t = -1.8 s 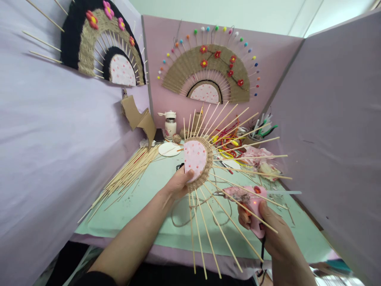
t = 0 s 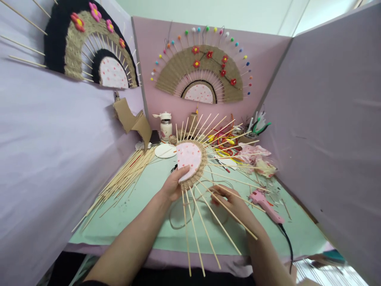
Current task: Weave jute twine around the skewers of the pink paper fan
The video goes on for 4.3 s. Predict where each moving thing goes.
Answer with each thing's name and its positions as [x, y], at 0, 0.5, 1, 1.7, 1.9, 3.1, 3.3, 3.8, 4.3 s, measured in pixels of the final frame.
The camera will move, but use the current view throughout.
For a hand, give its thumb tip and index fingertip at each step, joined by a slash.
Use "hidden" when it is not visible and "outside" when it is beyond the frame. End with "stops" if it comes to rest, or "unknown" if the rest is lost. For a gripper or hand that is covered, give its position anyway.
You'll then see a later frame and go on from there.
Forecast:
jute twine strand: [202, 195] [212, 190] [223, 190] [209, 197] [210, 197] [212, 196] [213, 196] [213, 194] [211, 193]
left hand: [192, 167]/[195, 164] [187, 163]/[189, 162] [188, 164]/[188, 161] [196, 171]/[198, 167] [196, 171]/[198, 167] [197, 171]/[198, 165] [197, 171]/[198, 166] [198, 171]/[198, 166] [195, 168]/[195, 163]
right hand: [212, 194]/[209, 192] [248, 191]/[248, 187] [259, 194]/[265, 192] [220, 180]/[222, 186] [216, 181]/[217, 187] [217, 192]/[216, 193] [216, 192]/[216, 192] [217, 190]/[219, 195] [218, 193]/[216, 190]

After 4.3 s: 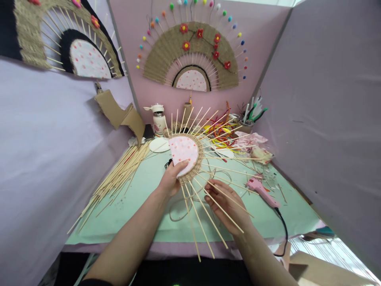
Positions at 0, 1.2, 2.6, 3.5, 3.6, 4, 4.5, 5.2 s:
pink paper fan with skewers: [186, 156] [187, 156] [188, 156] [187, 156] [188, 156] [187, 156] [179, 154] [175, 153]
pink hot glue gun: [261, 190] [261, 190] [261, 190] [261, 190] [261, 190] [261, 190] [258, 185] [274, 177]
left hand: [190, 161]/[189, 155] [191, 162]/[189, 154] [191, 163]/[190, 156] [192, 163]/[191, 156] [192, 163]/[191, 156] [191, 162]/[189, 155] [183, 156]/[182, 154] [181, 155]/[179, 152]
right hand: [214, 184]/[211, 182] [220, 186]/[214, 178] [219, 191]/[217, 179] [219, 191]/[218, 180] [219, 191]/[218, 180] [221, 187]/[218, 179] [254, 187]/[260, 183] [271, 179]/[270, 182]

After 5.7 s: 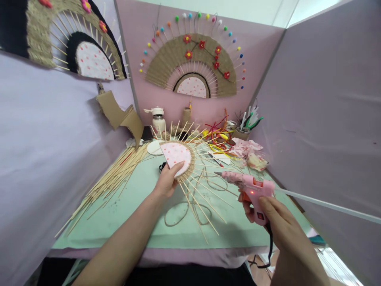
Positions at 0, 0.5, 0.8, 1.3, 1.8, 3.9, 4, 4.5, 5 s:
pink paper fan with skewers: [179, 159] [181, 160] [181, 160] [181, 159] [181, 159] [178, 158] [178, 158] [189, 162] [189, 163]
pink hot glue gun: [253, 192] [241, 191] [240, 190] [240, 190] [237, 189] [261, 194] [254, 194] [261, 201] [261, 201]
left hand: [185, 162]/[182, 157] [187, 164]/[184, 158] [187, 164]/[184, 158] [186, 164]/[184, 158] [187, 164]/[184, 158] [183, 161]/[182, 158] [183, 161]/[182, 159] [190, 167]/[192, 164] [191, 167]/[192, 164]
right hand: [256, 195]/[244, 199] [242, 193]/[235, 203] [241, 192]/[235, 202] [240, 191]/[234, 202] [239, 192]/[233, 202] [257, 194]/[264, 197] [254, 197]/[260, 201] [219, 184]/[215, 172] [214, 182]/[213, 183]

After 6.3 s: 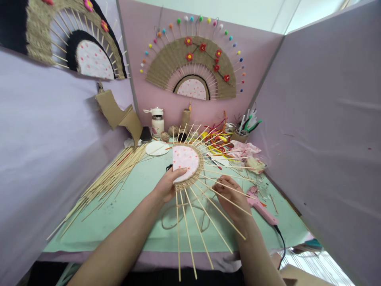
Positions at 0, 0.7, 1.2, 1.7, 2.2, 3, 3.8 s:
pink hot glue gun: [260, 207] [260, 207] [260, 207] [260, 207] [260, 207] [260, 207] [255, 199]
jute twine strand: [201, 195] [208, 188] [214, 191] [210, 189] [208, 188] [206, 187] [197, 185]
left hand: [189, 170]/[190, 165] [184, 166]/[186, 163] [186, 169]/[189, 167] [187, 170]/[191, 168] [185, 169]/[190, 167] [179, 161]/[188, 162] [178, 161]/[182, 165]
right hand: [220, 182]/[222, 179] [250, 179]/[250, 173] [269, 179]/[274, 175] [245, 180]/[248, 176] unknown

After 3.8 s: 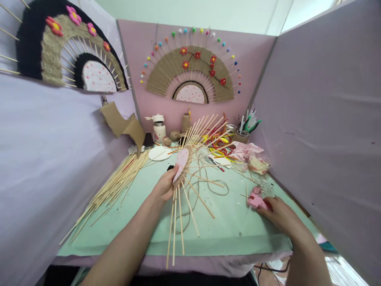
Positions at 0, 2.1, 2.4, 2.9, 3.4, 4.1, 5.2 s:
pink hot glue gun: [257, 200] [210, 188] [210, 188] [211, 188] [211, 187] [212, 187] [214, 185]
right hand: [257, 205]/[260, 206] [226, 182]/[213, 185] stops

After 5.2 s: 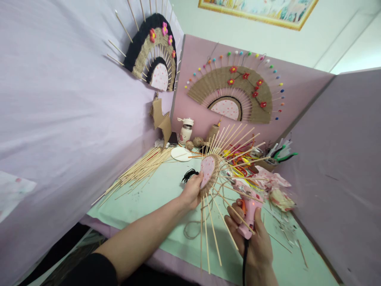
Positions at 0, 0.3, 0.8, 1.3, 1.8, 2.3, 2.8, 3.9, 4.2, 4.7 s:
pink paper fan with skewers: [210, 172] [209, 171] [210, 172] [211, 174] [212, 176] [217, 176] [217, 179] [217, 178] [213, 175] [208, 172]
pink hot glue gun: [249, 202] [249, 202] [249, 202] [252, 206] [275, 222] [284, 229] [306, 244] stops
jute twine strand: [215, 199] [215, 199] [215, 199] [215, 199] [215, 199] [215, 199] [227, 204] [227, 204] [225, 203] [219, 202]
right hand: [255, 203]/[242, 204] [255, 203]/[242, 204] [256, 204]/[242, 205] [260, 203]/[243, 201] [271, 223]/[271, 229] [266, 215]/[262, 211] [247, 194]/[244, 194] [246, 196]/[244, 196] [244, 193]/[243, 193] [235, 196]/[234, 193]

